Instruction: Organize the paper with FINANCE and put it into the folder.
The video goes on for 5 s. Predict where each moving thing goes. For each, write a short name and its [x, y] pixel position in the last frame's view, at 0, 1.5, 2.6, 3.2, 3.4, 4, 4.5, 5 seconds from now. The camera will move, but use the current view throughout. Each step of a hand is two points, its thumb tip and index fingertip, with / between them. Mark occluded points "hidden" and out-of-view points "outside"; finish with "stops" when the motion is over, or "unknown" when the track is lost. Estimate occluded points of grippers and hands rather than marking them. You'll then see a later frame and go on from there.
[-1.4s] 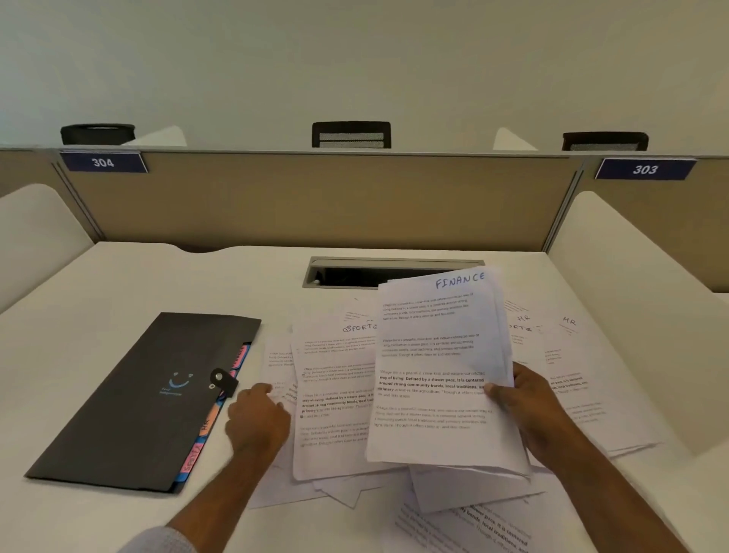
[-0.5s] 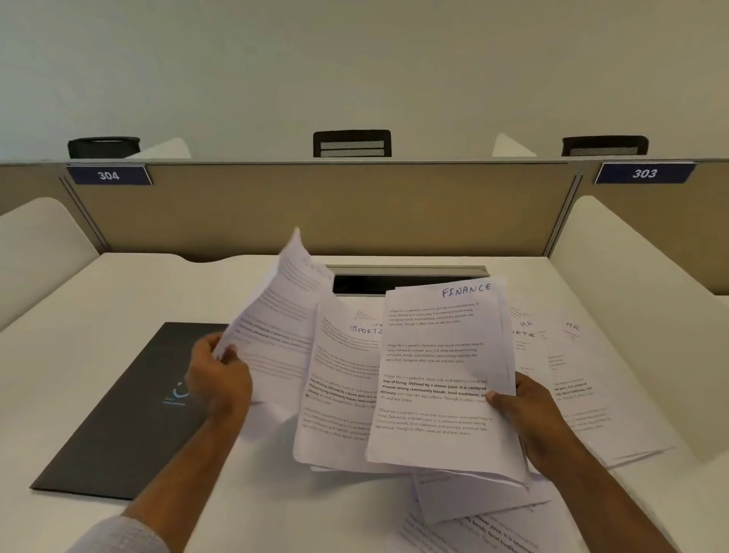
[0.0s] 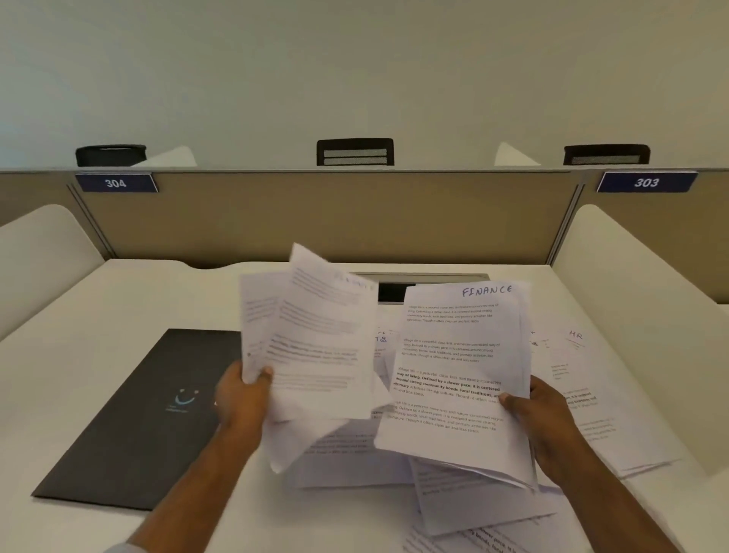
stack of FINANCE papers: [460, 381] [454, 393] [421, 410] [459, 401] [456, 401] [464, 402] [475, 398] [469, 399]
sheet marked FINANCE: [322, 340] [347, 364] [421, 406] hidden hidden hidden hidden hidden
sheet marked SPORTS: [347, 445] [347, 445] [347, 445] [338, 423] [352, 424] [395, 452] [395, 431] [395, 431]
sheet marked ADMIN: hidden hidden hidden hidden hidden [342, 360] [356, 344] [326, 382]
left hand: [267, 369]/[259, 360] [289, 391]/[290, 381] [395, 410]/[386, 385] [308, 411]/[286, 406] [340, 423]/[343, 416] [365, 395]/[377, 393] [354, 382]/[345, 380] [296, 398]/[292, 402]
right hand: [500, 395]/[498, 379] [491, 405]/[489, 385] [450, 402]/[447, 385] [487, 402]/[486, 385] [485, 404]/[486, 385] [494, 402]/[496, 384] [502, 400]/[503, 383] [494, 399]/[497, 384]

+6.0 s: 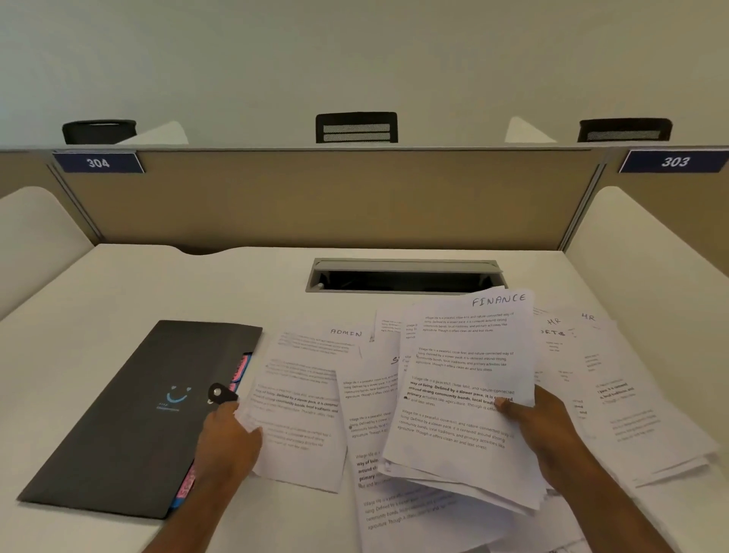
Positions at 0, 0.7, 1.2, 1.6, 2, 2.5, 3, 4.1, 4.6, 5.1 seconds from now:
stack of FINANCE papers: [467, 395] [478, 396] [480, 393] [476, 391] [481, 393] [472, 390] [482, 390] [506, 398] [491, 398] [474, 399]
sheet marked SPORTS: [382, 468] [382, 468] [382, 468] [382, 468] [382, 468] [382, 468] [382, 468] [424, 452] [393, 454] [393, 454]
sheet marked ADMIN: [298, 401] [296, 398] [296, 398] [276, 382] [261, 392] stops
sheet marked ADMIN: hidden hidden hidden [356, 356] [371, 334] [306, 377] [301, 389] [307, 446] stops
sheet marked ADMIN: hidden hidden hidden hidden hidden hidden hidden [422, 322] [335, 370] [312, 383]
left hand: [255, 419]/[244, 421] [374, 400]/[379, 397] [362, 386]/[368, 382] [372, 392]/[343, 384] [377, 361]/[380, 375] [265, 364]/[272, 367] [259, 374]/[264, 377] [418, 389]/[398, 377] [301, 374]/[308, 376] [294, 404]/[291, 399]
right hand: [496, 399]/[500, 378] [508, 398]/[513, 377] [509, 395]/[513, 376] [505, 395]/[508, 377] [510, 397]/[513, 380] [502, 396]/[505, 377] [510, 395]/[515, 376] [538, 403]/[541, 385] [522, 401]/[526, 385] [507, 403]/[512, 385]

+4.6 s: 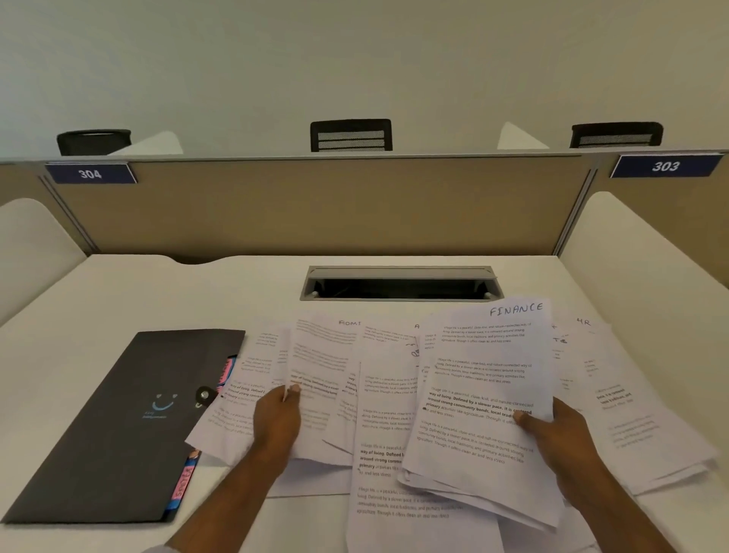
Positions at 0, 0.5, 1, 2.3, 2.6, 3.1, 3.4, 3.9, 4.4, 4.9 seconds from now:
stack of FINANCE papers: [485, 407] [469, 408] [491, 403] [531, 383] [527, 385] [520, 396] [518, 393] [519, 397] [514, 391] [509, 393]
sheet marked FINANCE: hidden hidden hidden hidden hidden hidden hidden [398, 340] [389, 233] [348, 297]
sheet marked SPORTS: [393, 462] [393, 462] [393, 462] [393, 462] [393, 462] [426, 489] [405, 474] stops
sheet marked SPORTS: hidden hidden hidden hidden hidden hidden hidden [407, 346] [381, 316] [326, 377]
sheet marked ADMIN: [322, 385] [300, 399] [263, 315] [308, 377] [302, 372] [313, 372] stops
left hand: [294, 385]/[302, 387] [288, 416]/[284, 411] [239, 344]/[238, 336] [266, 398]/[266, 374] [319, 409]/[289, 368] [433, 454]/[424, 396] [384, 382]/[390, 365] [395, 348]/[389, 345] [328, 268]/[323, 261] [309, 336]/[298, 282]
right hand: [516, 410]/[521, 394] [502, 413]/[506, 394] [523, 409]/[527, 388] [556, 401]/[559, 381] [553, 401]/[555, 383] [546, 409]/[551, 391] [546, 405]/[550, 389] [549, 411]/[552, 395] [548, 403]/[550, 382] [543, 401]/[546, 386]

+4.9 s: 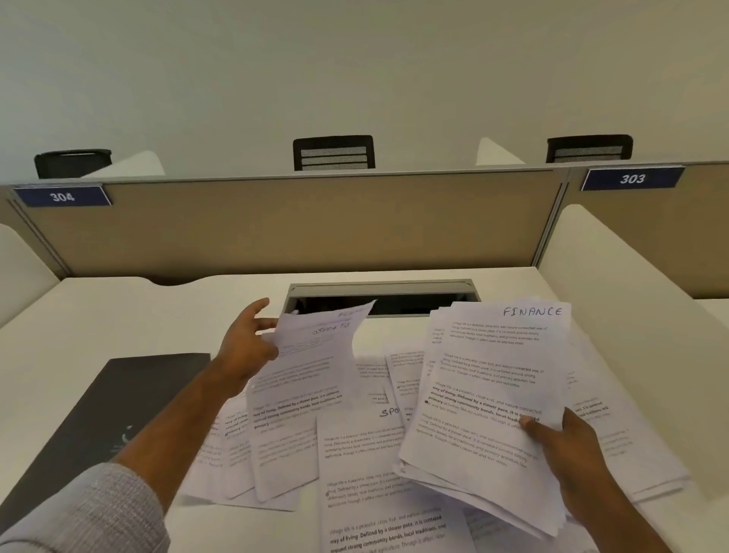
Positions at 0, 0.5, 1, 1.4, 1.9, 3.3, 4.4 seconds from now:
stack of FINANCE papers: [487, 410] [476, 413] [467, 402] [472, 394] [449, 410] [392, 429] [374, 390]
sheet marked FINANCE: [325, 317] [306, 319] [274, 283] [318, 328] [387, 455] hidden hidden
sheet marked SPORTS: [296, 405] [291, 408] [283, 489] stops
left hand: [284, 359]/[273, 303] [275, 322]/[282, 332] [226, 208]/[239, 213] [251, 204]/[274, 217] [315, 331]/[328, 335] [353, 375]/[348, 344] [254, 408]/[263, 380]
right hand: [521, 419]/[524, 402] [510, 420]/[513, 401] [499, 414]/[500, 401] [501, 408]/[500, 394] [463, 427]/[458, 409] [439, 395]/[439, 363] [450, 431]/[450, 399]

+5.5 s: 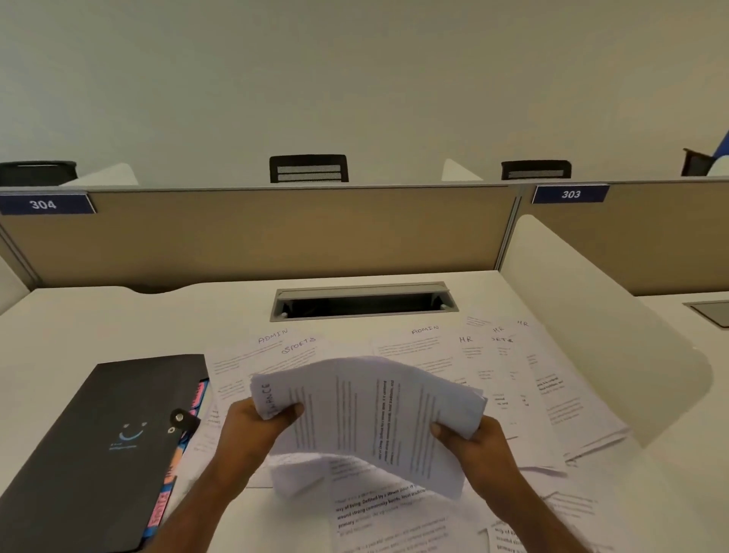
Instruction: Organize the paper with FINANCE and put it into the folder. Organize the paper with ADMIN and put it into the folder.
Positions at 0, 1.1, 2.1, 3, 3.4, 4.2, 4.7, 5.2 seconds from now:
stack of FINANCE papers: [370, 416] [290, 389] [270, 386] [162, 411] [133, 414] [129, 414] hidden hidden
black folder with smiley face: [99, 450] [99, 450] [99, 450] [68, 445] [78, 451] [96, 450] [84, 447] [84, 447]
left hand: [300, 407]/[295, 392] [267, 416]/[259, 395] [172, 481]/[144, 454] [72, 436]/[62, 461] [91, 432]/[92, 447] [97, 440]/[99, 448] [162, 454]/[160, 447] [299, 481]/[291, 465]
right hand: [433, 426]/[430, 414] [341, 440]/[348, 410] [302, 428]/[302, 414] [212, 422]/[204, 408] [146, 433]/[146, 415] [100, 461]/[123, 440] [278, 413]/[278, 408] [387, 466]/[394, 450]

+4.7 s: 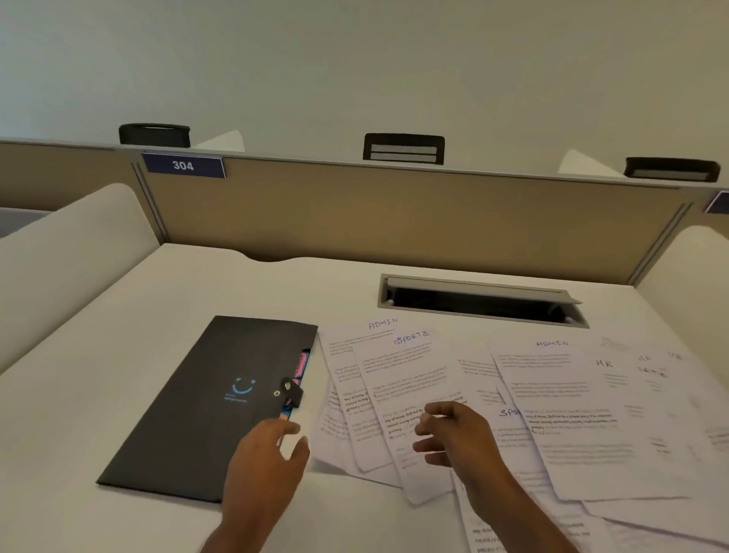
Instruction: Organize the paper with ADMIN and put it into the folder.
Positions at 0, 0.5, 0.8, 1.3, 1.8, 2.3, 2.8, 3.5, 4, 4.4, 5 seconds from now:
sheet marked SPORTS: [507, 485] [507, 485] [536, 497] [558, 470] [573, 462] stops
sheet marked SPORTS: [412, 401] [412, 401] [412, 401] [412, 401] [412, 401] [412, 401] [412, 401] [401, 386] [418, 341] stops
sheet marked ADMIN: [330, 428] [330, 428] [330, 428] [330, 428] [330, 428] [330, 428] [330, 428] [330, 428] [330, 428] [335, 366] [328, 356]
sheet marked ADMIN: [355, 390] [355, 390] [355, 390] [355, 390] [355, 390] [355, 390] [355, 390] [358, 366] [395, 358] [370, 356] [379, 358]
sheet marked ADMIN: [569, 413] [569, 413] [569, 413] [557, 403] [561, 399] [465, 421] [459, 424] [515, 412] [513, 415] [515, 417] [514, 422]
left hand: [305, 433]/[302, 424] [447, 496]/[439, 476] [512, 540]/[493, 496] [457, 479]/[438, 438] [463, 468]/[447, 442] [471, 450]/[465, 422] [465, 448]/[450, 425] [428, 434]/[391, 401] [381, 421]/[366, 404] [319, 401]/[321, 406] [296, 402]/[295, 407]
right hand: [425, 417]/[423, 410] [541, 501]/[544, 482] [529, 512]/[531, 472] [592, 469]/[603, 426] [586, 472]/[578, 458] [544, 509]/[533, 495] [585, 442]/[571, 440] [593, 446]/[585, 431] [591, 447]/[582, 432] [592, 449]/[583, 437] [586, 450]/[586, 441]

